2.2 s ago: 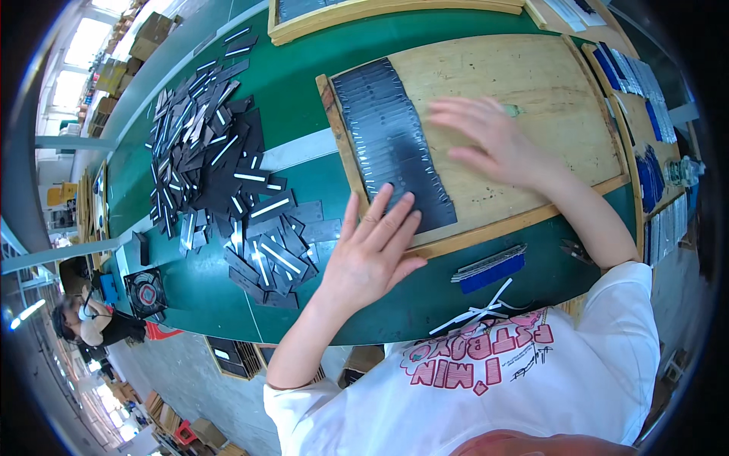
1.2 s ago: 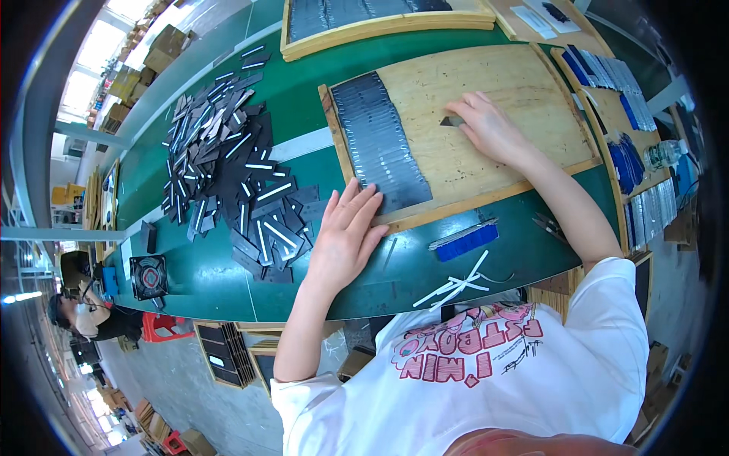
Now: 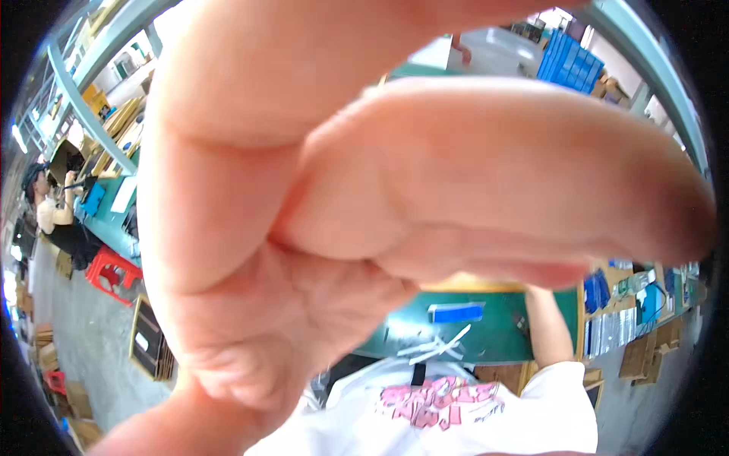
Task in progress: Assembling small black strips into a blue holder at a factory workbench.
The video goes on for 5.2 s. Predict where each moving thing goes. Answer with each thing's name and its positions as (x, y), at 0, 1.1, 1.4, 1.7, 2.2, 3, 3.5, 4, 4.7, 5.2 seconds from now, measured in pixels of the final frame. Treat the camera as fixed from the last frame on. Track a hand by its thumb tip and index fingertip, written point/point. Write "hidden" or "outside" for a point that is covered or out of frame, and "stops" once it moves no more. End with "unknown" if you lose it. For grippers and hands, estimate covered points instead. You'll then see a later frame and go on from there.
small blade with green taped grip: hidden (484, 285) (484, 293) (484, 291) (483, 303) (477, 324) (488, 318) (488, 319) (488, 320) (478, 325)
black rectangular backing strip: hidden (326, 246) (438, 300) (441, 302) (444, 299) (422, 282) (422, 280) (412, 283) (433, 276) (433, 276)
blue segmented cell strip: hidden hidden hidden hidden hidden (448, 315) (457, 315) (586, 263) hidden hidden
left hand: (217, 419)/(321, 44) (328, 266)/(329, 258) (425, 318)/(426, 289) (439, 318)/(432, 284) (436, 315)/(436, 286) (419, 293)/(411, 266) (420, 290)/(412, 264) (409, 292)/(399, 265) (431, 288)/(423, 260) (430, 287)/(423, 262)
right hand: (485, 237)/(482, 226) (472, 296)/(471, 285) (454, 301)/(459, 299) (457, 301)/(465, 290) (454, 324)/(465, 309) (456, 326)/(458, 309) (458, 326)/(466, 304) (579, 269)/(592, 256) (462, 323)/(469, 305) (457, 325)/(459, 311)

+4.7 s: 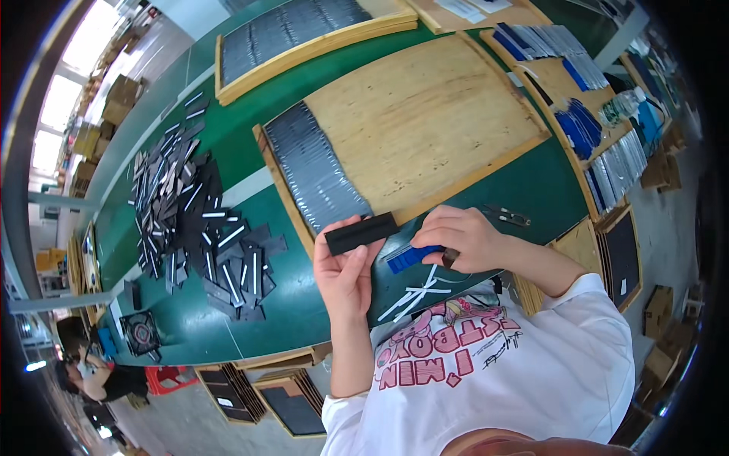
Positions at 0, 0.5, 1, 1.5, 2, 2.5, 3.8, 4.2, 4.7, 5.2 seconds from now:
small blade with green taped grip: (450, 256) (444, 264) (456, 247) (439, 234) (436, 234) (435, 233) (432, 230) (428, 234) (429, 207) (428, 205)
black rectangular backing strip: (361, 233) (361, 232) (360, 229) (381, 227) stops
blue segmented cell strip: (415, 255) (409, 258) (416, 254) (398, 232) (397, 230) (396, 232) (390, 234) (390, 235) (384, 231) (385, 230)
left hand: (365, 249)/(341, 222) (365, 246)/(344, 222) (369, 245)/(345, 222) (393, 248)/(368, 222) (395, 246)/(371, 220) (394, 246)/(372, 221) (391, 249)/(369, 224) (392, 250)/(372, 224) (381, 241)/(356, 224) (380, 240)/(357, 224)
right hand: (429, 259)/(423, 241) (425, 262)/(416, 251) (428, 262)/(420, 241) (412, 243)/(401, 217) (412, 240)/(398, 214) (409, 239)/(394, 214) (408, 240)/(389, 216) (410, 236)/(388, 215) (407, 230)/(394, 192) (405, 227)/(394, 190)

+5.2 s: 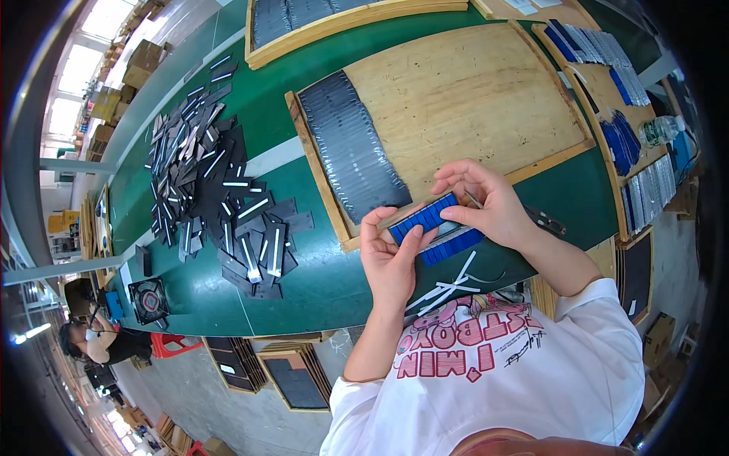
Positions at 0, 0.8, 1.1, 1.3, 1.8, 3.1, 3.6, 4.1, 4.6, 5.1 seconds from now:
small blade with green taped grip: (473, 198) (494, 171) (504, 169) (503, 187) hidden (490, 158) (555, 210) (497, 224) (487, 285) (468, 287)
black rectangular backing strip: (423, 215) (432, 217) (433, 211) (435, 217) (388, 66) (371, 63) stops
black rectangular backing strip: hidden hidden hidden hidden hidden (328, 229) (311, 256) (449, 255) (420, 243) (425, 247)
left hand: (417, 228)/(394, 208) (404, 231)/(398, 207) (392, 229)/(385, 217) (394, 229)/(400, 219) (403, 242)/(397, 225) (338, 245)/(315, 235) (324, 263)/(311, 254) (441, 265)/(437, 221) (416, 254)/(400, 209) (426, 263)/(404, 223)
right hand: (446, 218)/(439, 177) (459, 196)/(454, 167) (465, 188)/(460, 162) (465, 219)/(454, 172) (398, 79)/(382, 56) (464, 162)/(453, 140) (551, 223)/(557, 197) (480, 240)/(492, 203) (463, 310)/(471, 286) (441, 302)/(431, 253)

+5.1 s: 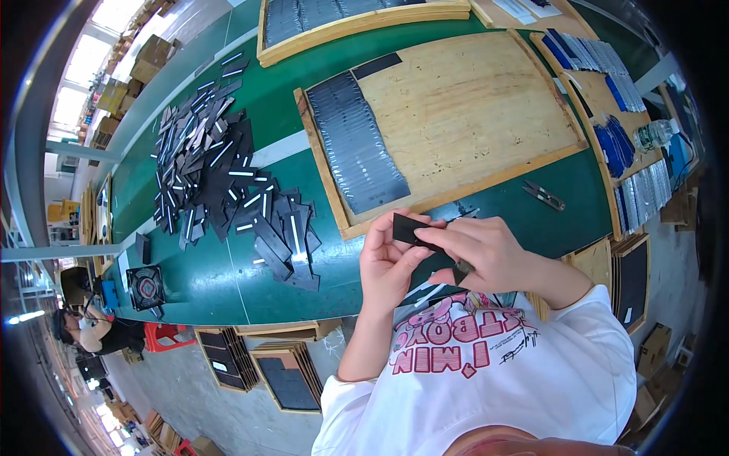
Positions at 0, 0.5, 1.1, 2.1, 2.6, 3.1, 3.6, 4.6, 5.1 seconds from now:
small blade with green taped grip: (462, 271) (480, 330) (474, 250) (487, 217) (482, 218) (478, 219) (476, 216) (472, 189) (468, 189)
black rectangular backing strip: (421, 233) (402, 238) (394, 216) (424, 212) (426, 211) (427, 212) (426, 211) (421, 212) (431, 207)
blue segmented cell strip: hidden hidden (440, 241) (438, 217) (436, 217) (433, 218) (433, 216) (421, 216) (433, 210)
left hand: (422, 250)/(402, 210) (410, 251)/(381, 222) (399, 232)/(373, 205) (434, 232)/(411, 202) (434, 233)/(413, 203) (429, 234)/(409, 204) (430, 233)/(410, 205) (419, 224)/(391, 207) (409, 220)/(401, 199)
right hand: (437, 286)/(427, 236) (458, 329)/(458, 325) (456, 247)/(452, 232) (453, 230)/(451, 202) (449, 226)/(447, 199) (446, 227)/(439, 201) (446, 223)/(441, 199) (445, 214)/(441, 180) (439, 211)/(441, 171)

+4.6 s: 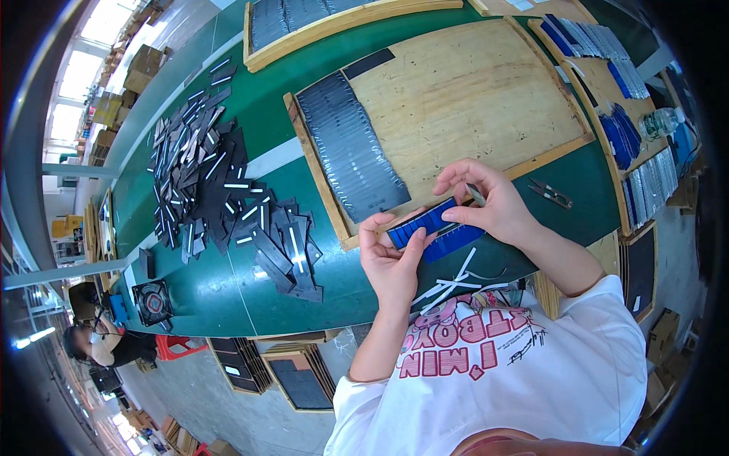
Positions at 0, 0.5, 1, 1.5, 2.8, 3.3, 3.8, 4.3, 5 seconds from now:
small blade with green taped grip: (475, 194) (471, 194) (496, 169) (489, 216) (380, 120) (451, 276) (478, 249) (496, 239) (484, 229)
black rectangular backing strip: (421, 220) (432, 215) (430, 219) (444, 230) (370, 66) stops
black rectangular backing strip: hidden hidden hidden hidden (381, 234) (385, 225) (389, 226) (396, 222) (421, 223)
blue segmented cell strip: (423, 223) (434, 217) (433, 220) (442, 236) hidden hidden hidden hidden hidden
blue segmented cell strip: hidden hidden hidden hidden hidden hidden (446, 244) (454, 242) (436, 230)
left hand: (421, 231)/(391, 215) (409, 228)/(400, 206) (402, 231)/(391, 209) (401, 238)/(402, 228) (367, 240)/(373, 208) (375, 231)/(374, 201) (396, 242)/(370, 215) (405, 242)/(377, 216) (432, 243)/(410, 215)
right hand: (448, 221)/(442, 185) (440, 219)/(441, 176) (460, 192)/(456, 166) (463, 260)/(440, 208) (370, 138)/(370, 116) (438, 302)/(441, 274) (459, 254)/(454, 233) (464, 254)/(463, 228) (449, 244)/(450, 216)

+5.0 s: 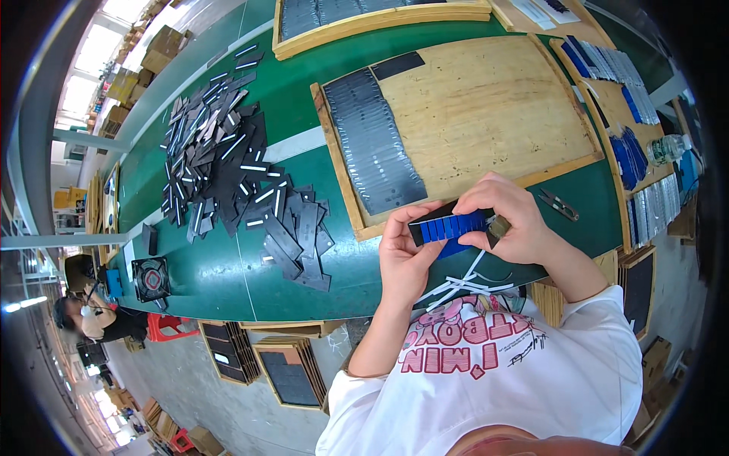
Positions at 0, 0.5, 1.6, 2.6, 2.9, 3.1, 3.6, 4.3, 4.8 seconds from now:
small blade with green taped grip: (498, 229) (496, 231) (491, 231) (492, 230) (492, 230) (492, 230) (489, 232) (511, 220) (564, 221)
right hand: (462, 241)/(467, 213) (462, 240)/(466, 212) (458, 240)/(457, 212) (457, 241)/(458, 215) (455, 245)/(459, 214) (455, 245)/(459, 214) (458, 239)/(457, 212) (478, 229)/(484, 196) (560, 221)/(567, 204)

